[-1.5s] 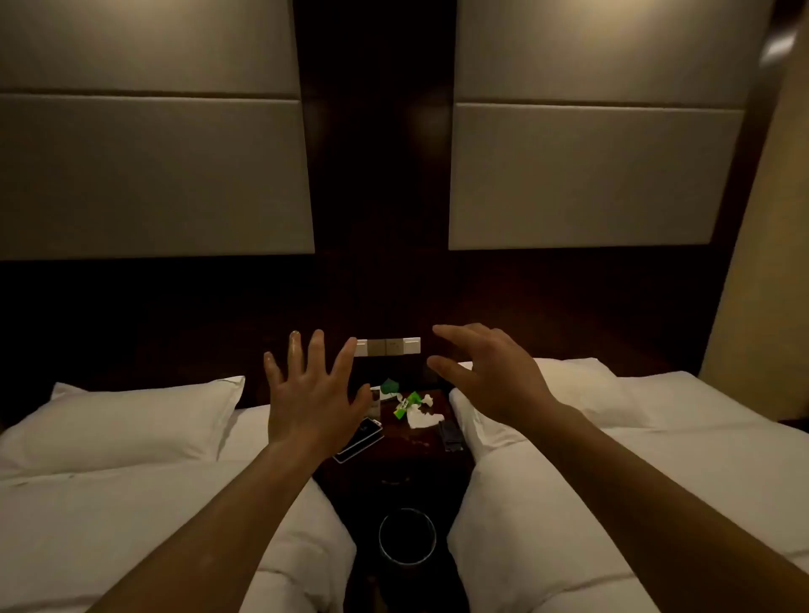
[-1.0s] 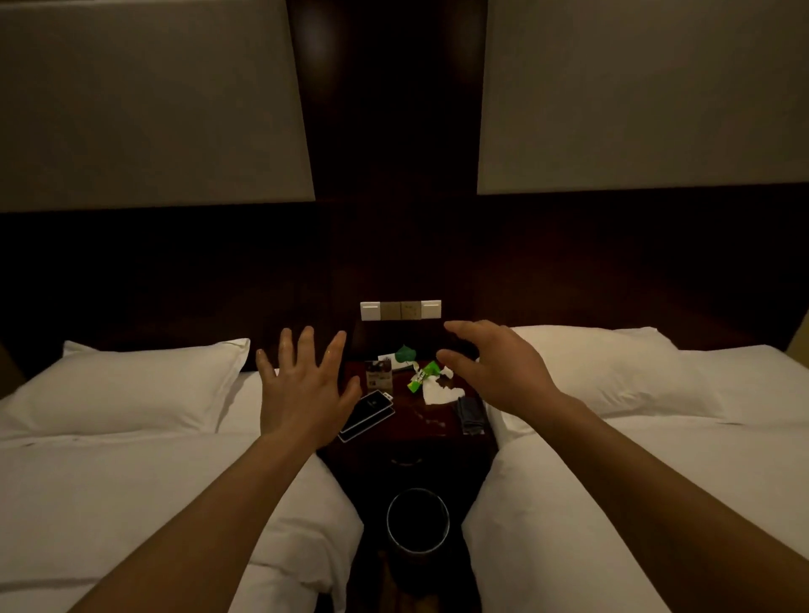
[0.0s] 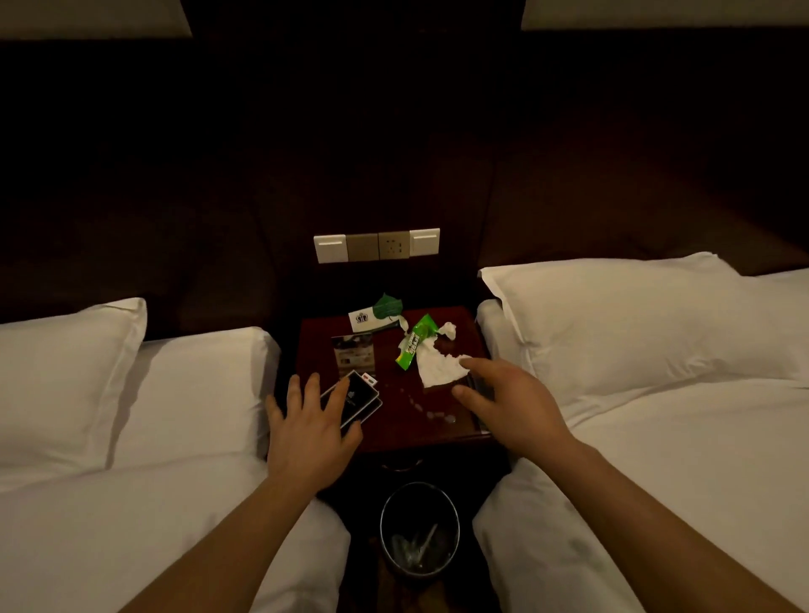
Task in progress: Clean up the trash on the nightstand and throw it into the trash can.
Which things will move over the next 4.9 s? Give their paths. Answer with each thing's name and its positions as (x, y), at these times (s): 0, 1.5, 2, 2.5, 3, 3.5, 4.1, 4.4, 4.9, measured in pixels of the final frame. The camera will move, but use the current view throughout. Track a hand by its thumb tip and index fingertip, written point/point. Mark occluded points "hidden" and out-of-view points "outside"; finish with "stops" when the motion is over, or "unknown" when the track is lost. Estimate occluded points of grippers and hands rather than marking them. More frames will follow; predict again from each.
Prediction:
large white tissue: (437, 367) (432, 362) (442, 371) (415, 488) (404, 514) (415, 517) stops
green snack wrapper with tissue scrap: (416, 341) (416, 341) (416, 341) (416, 341) (416, 341) (416, 341) (422, 336) (422, 350) (413, 471)
left hand: (356, 418)/(341, 378) (378, 411)/(372, 383) stops
right hand: (455, 387)/(460, 358) (424, 375)/(441, 357) (458, 376)/(450, 371) (436, 487)/(423, 484) (424, 516)/(419, 515) (422, 387)/(419, 381) (409, 355)/(412, 348) (413, 383)/(411, 371) (414, 499)/(409, 488)

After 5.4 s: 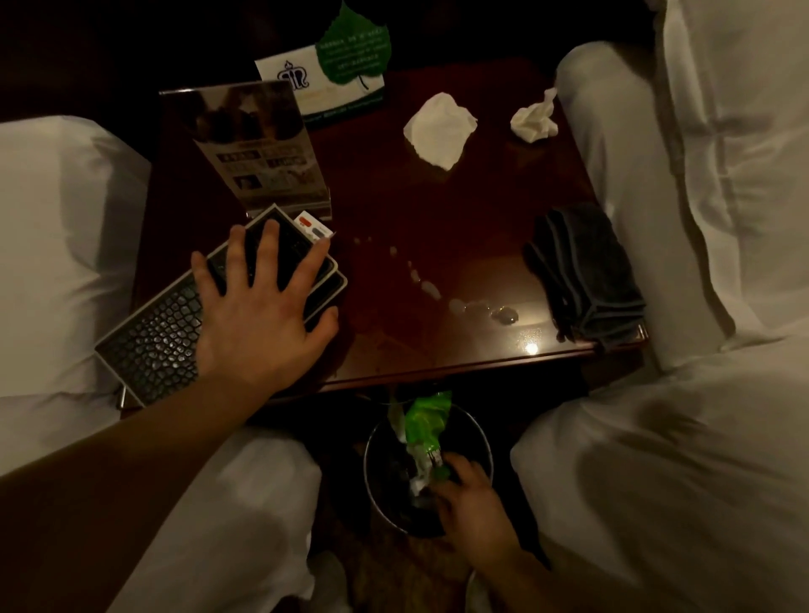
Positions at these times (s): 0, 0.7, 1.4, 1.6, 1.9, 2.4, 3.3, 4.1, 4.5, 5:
small crumpled tissue ball: (535, 120) (535, 120) (527, 127) (515, 129) (469, 266) (422, 466) (415, 473) stops
flat rounded white tissue: (440, 130) (440, 130) (440, 130) (440, 130) (440, 130) (440, 130) (428, 123) (407, 222) (383, 449) (409, 448)
right hand: (439, 514)/(425, 498) (523, 194)/(518, 169) (530, 120)/(528, 118) (514, 132)/(513, 123) (469, 280)/(461, 269) (426, 475)/(413, 468) (421, 161)/(428, 118) (425, 220)/(417, 209) (402, 447)/(387, 437) (427, 474)/(413, 450)

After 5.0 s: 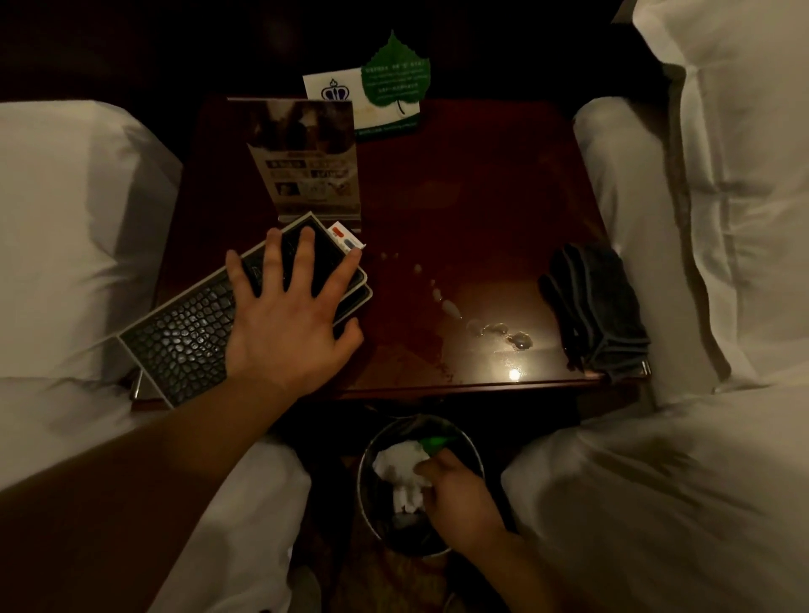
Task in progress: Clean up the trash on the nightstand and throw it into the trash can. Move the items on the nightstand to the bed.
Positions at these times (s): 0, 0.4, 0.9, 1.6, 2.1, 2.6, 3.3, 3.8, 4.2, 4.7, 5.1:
flat rounded white tissue: (401, 464) (401, 493) (401, 493) (401, 493) (401, 493) (401, 493) hidden hidden hidden hidden hidden
black crocodile-pattern folder: (240, 313) (240, 313) (248, 318) (234, 325) (163, 369) outside hidden hidden hidden hidden hidden
acrylic sign stand with flyer: (303, 159) (303, 159) (303, 159) (312, 170) (282, 154) outside outside outside outside outside outside
left hand: (358, 315)/(347, 246) (352, 299)/(341, 240) (253, 329)/(208, 285) (249, 344)/(222, 313) (168, 388)/(151, 371) outside unknown
right hand: (424, 491)/(411, 466) (421, 423)/(411, 396) (345, 232)/(374, 197) (333, 172)/(333, 166) (312, 158)/(313, 169) (11, 264)/(9, 278) outside unknown

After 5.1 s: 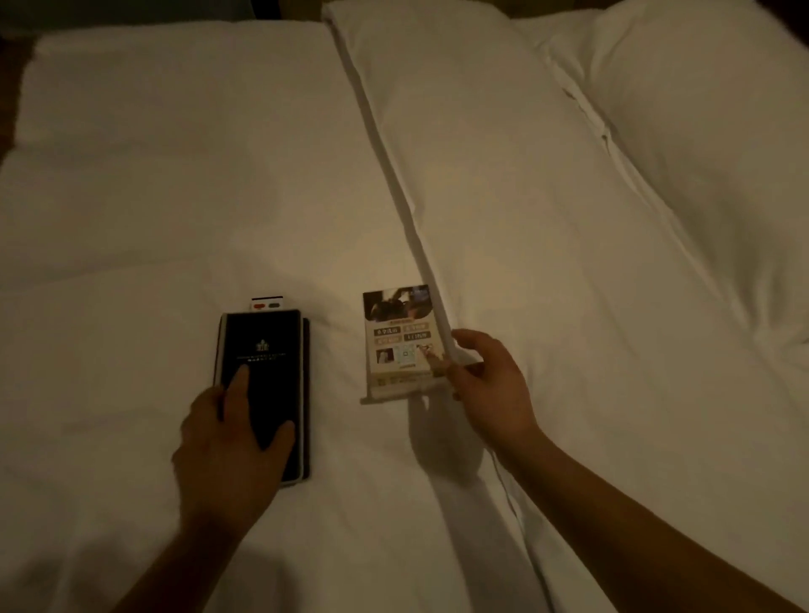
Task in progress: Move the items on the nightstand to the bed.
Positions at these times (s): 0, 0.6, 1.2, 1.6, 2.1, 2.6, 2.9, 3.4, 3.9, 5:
white card with green leaf: outside outside outside outside outside outside outside outside outside (538, 482)
left hand: (285, 425)/(235, 374) (542, 427)/(518, 344) outside outside outside outside outside outside outside (551, 491)/(551, 484)
right hand: (442, 351)/(453, 330) (635, 445)/(647, 405) outside outside outside outside outside outside outside (801, 577)/(805, 544)

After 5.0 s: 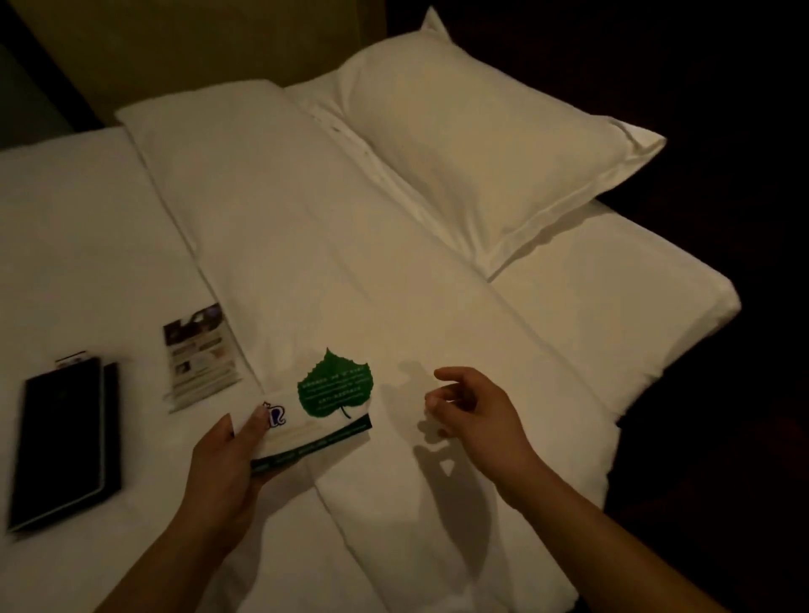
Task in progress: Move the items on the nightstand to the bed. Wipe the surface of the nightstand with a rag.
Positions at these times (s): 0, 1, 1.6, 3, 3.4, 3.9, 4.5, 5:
white card with green leaf: (306, 418) (187, 439) (196, 416) hidden hidden hidden hidden hidden
left hand: (266, 410)/(274, 407) (128, 434)/(110, 441) (202, 419)/(174, 387) outside outside outside outside outside
right hand: (431, 399)/(433, 377) (279, 373)/(282, 356) (316, 371)/(317, 351) outside outside outside outside outside

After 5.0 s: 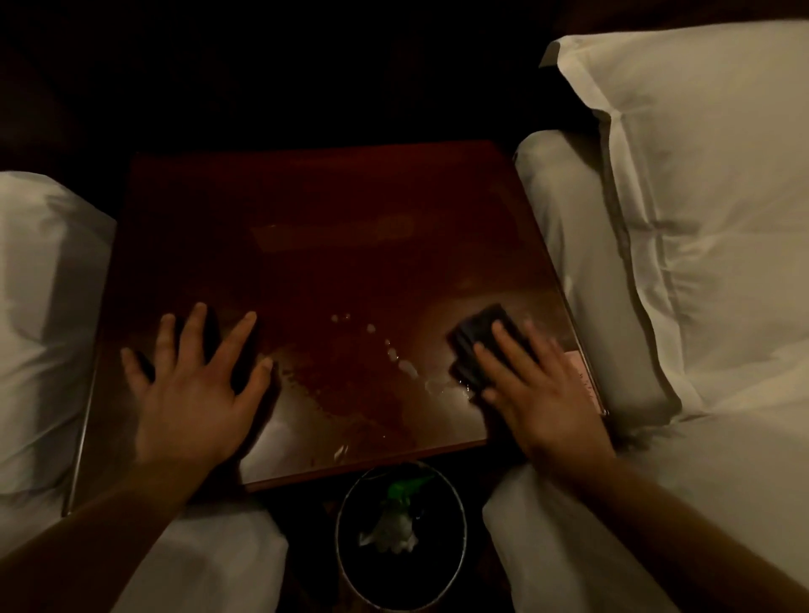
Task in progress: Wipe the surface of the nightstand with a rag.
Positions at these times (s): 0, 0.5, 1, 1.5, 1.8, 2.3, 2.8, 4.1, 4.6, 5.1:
dark gray rag: (496, 359) (480, 332) (475, 341) (384, 432) (454, 374) (433, 348) (418, 326) (380, 273) (338, 276) (367, 260)
left hand: (263, 360)/(244, 315) (263, 360)/(245, 315) (263, 360)/(246, 316) (263, 359)/(246, 315) (262, 360)/(246, 316) (264, 359)/(246, 315) (262, 358)/(247, 315) (256, 355)/(247, 315) (247, 358)/(243, 317) (230, 359)/(233, 324)
right hand: (487, 386)/(479, 344) (470, 338)/(476, 312) (474, 338)/(482, 314) (383, 457)/(383, 430) (460, 342)/(465, 342) (431, 327)/(454, 298) (406, 333)/(442, 299) (373, 276)/(402, 242) (339, 280)/(346, 257) (365, 265)/(375, 234)

